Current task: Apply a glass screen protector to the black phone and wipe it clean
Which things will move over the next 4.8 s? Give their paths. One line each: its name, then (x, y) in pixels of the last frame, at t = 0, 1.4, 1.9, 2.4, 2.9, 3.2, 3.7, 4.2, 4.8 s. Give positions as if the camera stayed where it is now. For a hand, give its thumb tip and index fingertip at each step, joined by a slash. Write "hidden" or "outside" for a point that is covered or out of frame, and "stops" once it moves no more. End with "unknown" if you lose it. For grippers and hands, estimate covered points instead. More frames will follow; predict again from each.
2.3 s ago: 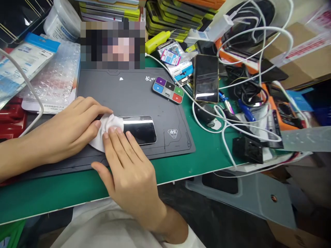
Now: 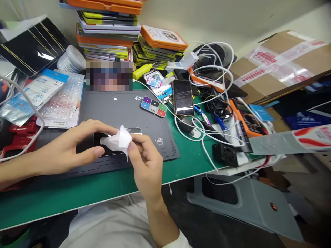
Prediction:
white cleaning wipe: (118, 141) (123, 158) (111, 158) (111, 166) (137, 154) (138, 147) (141, 145) (126, 146) (121, 145)
left hand: (105, 150)/(116, 133) (113, 157)/(117, 148) (107, 153)/(108, 155) (105, 158)/(112, 160) (100, 138)/(105, 139) (98, 128)/(103, 129) (98, 130)/(103, 133) (100, 131)/(103, 133) (98, 132)/(104, 135)
right hand: (127, 144)/(123, 144) (133, 152)/(124, 143) (110, 164)/(131, 128) (108, 164)/(110, 162) (145, 158)/(147, 151) (138, 161)/(131, 153) (138, 159)/(134, 145) (107, 170)/(118, 148) (110, 166)/(114, 149)

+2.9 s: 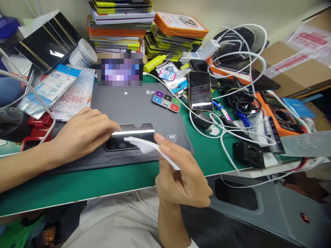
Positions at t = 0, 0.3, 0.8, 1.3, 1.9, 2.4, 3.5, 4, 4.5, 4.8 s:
white cleaning wipe: (149, 147) (149, 141) (152, 139) (137, 140) (131, 138) (131, 140) (117, 129) (148, 139) (141, 141) (132, 128)
left hand: (110, 131)/(115, 132) (108, 121)/(113, 122) (108, 123)/(113, 126) (111, 124)/(113, 126) (109, 125)/(114, 128) (111, 126)/(115, 131) (110, 123)/(113, 128) (102, 125)/(113, 127) (102, 125)/(113, 126) (102, 123)/(113, 125)
right hand: (157, 152)/(161, 144) (149, 155)/(142, 146) (149, 153)/(145, 139) (117, 163)/(128, 142) (121, 159)/(124, 143) (113, 163)/(124, 143) (100, 156)/(112, 128) (132, 164)/(145, 136) (120, 163)/(134, 136) (113, 150)/(126, 127)

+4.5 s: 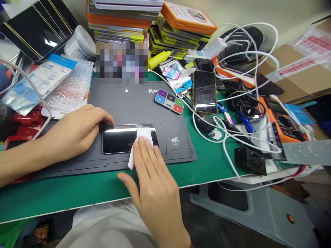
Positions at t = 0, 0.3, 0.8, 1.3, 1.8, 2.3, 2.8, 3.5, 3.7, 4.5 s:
white cleaning wipe: (141, 143) (132, 128) (125, 126) (108, 129) (109, 133) (173, 133) (170, 136) (169, 136) (170, 134) (168, 131)
clear glass screen protector: (129, 138) (129, 138) (129, 138) (129, 138) (129, 138) (129, 138) (132, 141) (133, 139) (133, 137) (129, 121)
left hand: (99, 124)/(111, 125) (98, 122)/(111, 124) (100, 122)/(111, 121) (101, 117)/(112, 113) (106, 122)/(113, 119) (116, 146)/(122, 130) (108, 152)/(119, 135) (105, 151)/(119, 135) (106, 149)/(121, 135) (106, 114)/(116, 118)
right hand: (118, 167)/(134, 138) (110, 152)/(126, 127) (103, 154)/(119, 128) (78, 166)/(104, 133) (101, 154)/(100, 136) (181, 128)/(172, 118) (160, 135)/(169, 117) (160, 137)/(161, 121) (166, 135)/(164, 121) (169, 132)/(170, 120)

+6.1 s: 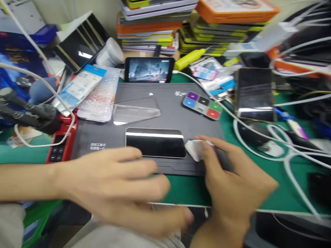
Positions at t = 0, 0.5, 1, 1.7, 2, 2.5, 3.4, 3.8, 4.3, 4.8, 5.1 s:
white cleaning wipe: (195, 149) (179, 152) (173, 136) (174, 131) (176, 142) (178, 148) (178, 143) (175, 135) (174, 144) (184, 151) (219, 129)
left hand: (148, 198)/(157, 205) outside (143, 196)/(127, 190) (142, 192)/(126, 193) (141, 188)/(128, 190) (142, 187)/(128, 189) (137, 153)/(136, 133) (139, 151)/(134, 133) (140, 156)/(135, 135) stops
right hand: (200, 142)/(198, 138) (182, 164)/(182, 146) (170, 156)/(164, 137) (158, 152)/(166, 127) (157, 163)/(168, 138) (163, 165)/(170, 145) (163, 161)/(170, 139) (165, 151)/(164, 135) (173, 152)/(167, 143) (192, 151)/(187, 150) (235, 133)/(232, 131)

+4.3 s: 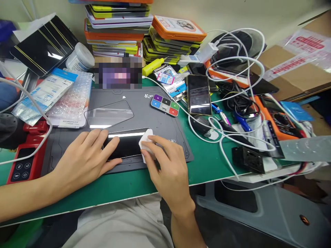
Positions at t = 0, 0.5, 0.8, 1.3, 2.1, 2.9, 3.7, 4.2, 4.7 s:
white cleaning wipe: (146, 143) (153, 148) (174, 127) (147, 145) (150, 146) (134, 131) (125, 141) (112, 141) (104, 139)
left hand: (119, 158)/(113, 138) (118, 156)/(114, 139) (118, 156)/(114, 139) (119, 155)/(115, 138) (120, 157)/(116, 138) (113, 161)/(123, 154) (117, 208)/(109, 205) (113, 219)/(101, 214) (112, 217)/(100, 213)
right hand: (146, 149)/(140, 143) (159, 147)/(155, 147) (184, 129)/(182, 127) (141, 162)/(140, 146) (134, 168)/(149, 136) (123, 157)/(132, 124) (121, 167)/(118, 136) (108, 174)/(104, 143) (105, 169)/(100, 143)

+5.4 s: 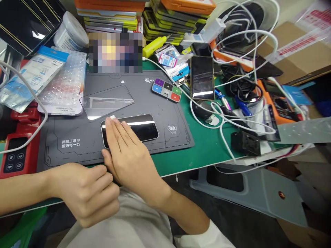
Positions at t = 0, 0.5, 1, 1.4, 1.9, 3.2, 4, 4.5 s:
white cleaning wipe: (112, 119) (123, 119) (127, 120) (133, 113) (146, 111) (177, 119) (183, 127) (183, 127)
clear glass screen protector: (107, 102) (107, 102) (107, 102) (107, 102) (107, 102) (132, 101) (142, 133) (139, 130)
left hand: (114, 197)/(100, 196) (115, 196)/(100, 196) (116, 193)/(102, 195) (118, 190)/(105, 191) (95, 118)/(102, 87) (99, 121)/(114, 103) (107, 141)/(113, 154) (120, 149)/(117, 103)
right hand: (103, 151)/(104, 125) (113, 150)/(116, 122) (118, 149)/(122, 118) (125, 140)/(129, 110) (136, 135)/(144, 104) (175, 120)/(172, 101) (211, 134)/(159, 115) (169, 138)/(154, 104)

